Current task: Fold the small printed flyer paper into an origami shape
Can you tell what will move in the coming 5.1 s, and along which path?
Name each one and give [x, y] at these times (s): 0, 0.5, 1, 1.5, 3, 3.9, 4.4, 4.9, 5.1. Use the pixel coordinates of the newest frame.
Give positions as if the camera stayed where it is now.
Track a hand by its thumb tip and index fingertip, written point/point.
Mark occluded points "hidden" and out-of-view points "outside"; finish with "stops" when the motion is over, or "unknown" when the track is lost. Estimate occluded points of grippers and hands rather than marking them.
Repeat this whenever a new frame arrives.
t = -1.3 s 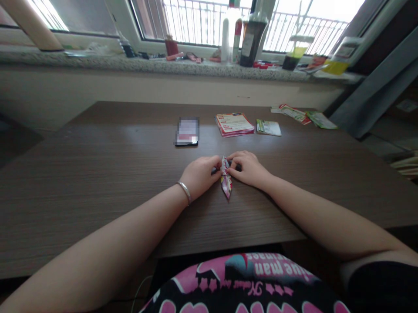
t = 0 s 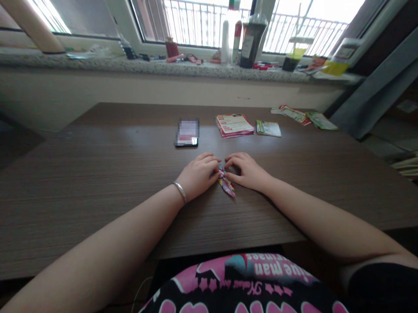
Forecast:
small folded printed flyer paper: [225, 181] [225, 179] [225, 176] [226, 171] [228, 181] [225, 177] stops
left hand: [220, 174]/[217, 176] [221, 176]/[221, 170] [223, 177]/[225, 169] [222, 175]/[226, 166] [218, 175]/[221, 174] stops
right hand: [225, 175]/[226, 170] [226, 176]/[227, 174] [226, 174]/[226, 174] [230, 174]/[228, 173] [233, 177]/[227, 177] [230, 177]/[226, 175] [229, 180]/[225, 177] stops

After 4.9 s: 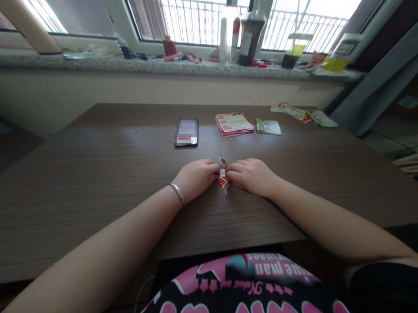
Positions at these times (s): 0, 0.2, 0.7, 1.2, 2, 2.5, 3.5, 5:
small folded printed flyer paper: [223, 175] [224, 175] [225, 172] [226, 171] [225, 169] [224, 166] stops
left hand: [218, 175]/[219, 176] [221, 176]/[220, 175] [222, 180]/[220, 175] [225, 180]/[222, 176] [223, 175]/[219, 175] [220, 173]/[218, 174] [222, 172]/[220, 173] [221, 171]/[219, 163]
right hand: [229, 179]/[227, 177] [230, 178]/[229, 177] [232, 175]/[231, 178] [233, 176]/[229, 177] [231, 175]/[229, 175] [228, 175]/[227, 174] [227, 170]/[232, 172] [226, 173]/[229, 169]

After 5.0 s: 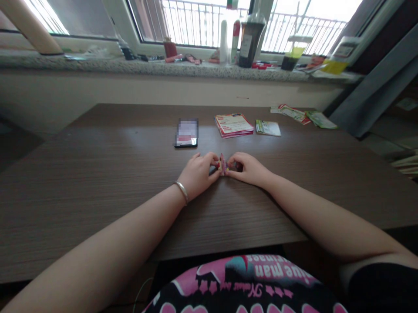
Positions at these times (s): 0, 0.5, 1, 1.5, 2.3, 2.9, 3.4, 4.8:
left hand: [221, 172]/[219, 164] [219, 177]/[221, 176] [223, 176]/[221, 178] [222, 173]/[219, 175] [223, 171]/[221, 170] [223, 172]/[221, 173] [221, 172]/[221, 170] [219, 177]/[217, 175]

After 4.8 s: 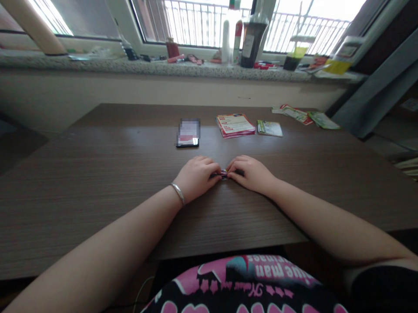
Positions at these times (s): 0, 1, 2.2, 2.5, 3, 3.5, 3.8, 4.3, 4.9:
left hand: [220, 177]/[218, 175] [220, 176]/[222, 172] [218, 175]/[223, 175] [223, 188]/[229, 178] [225, 181]/[224, 181] [222, 174]/[222, 176] [225, 176]/[223, 177] [225, 180]/[228, 180] [223, 179]/[225, 177]

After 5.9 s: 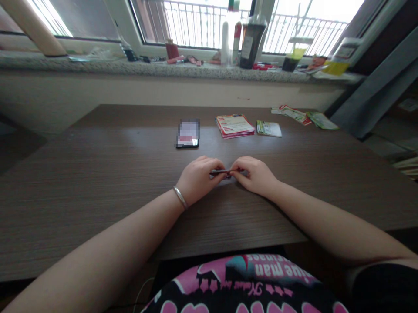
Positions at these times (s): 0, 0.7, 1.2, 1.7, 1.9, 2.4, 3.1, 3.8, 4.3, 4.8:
small folded printed flyer paper: [225, 173] [222, 165] [224, 162] [224, 164] [224, 164] [225, 165] [223, 169] [226, 169] [226, 171] [227, 172]
left hand: [226, 175]/[222, 172] [227, 172]/[227, 169] [223, 168]/[222, 172] [224, 169]/[224, 175] [225, 172]/[223, 174] [224, 170]/[224, 175] [226, 175]/[225, 176] [227, 175]/[229, 164] [225, 171]/[226, 162] [224, 171]/[223, 169]

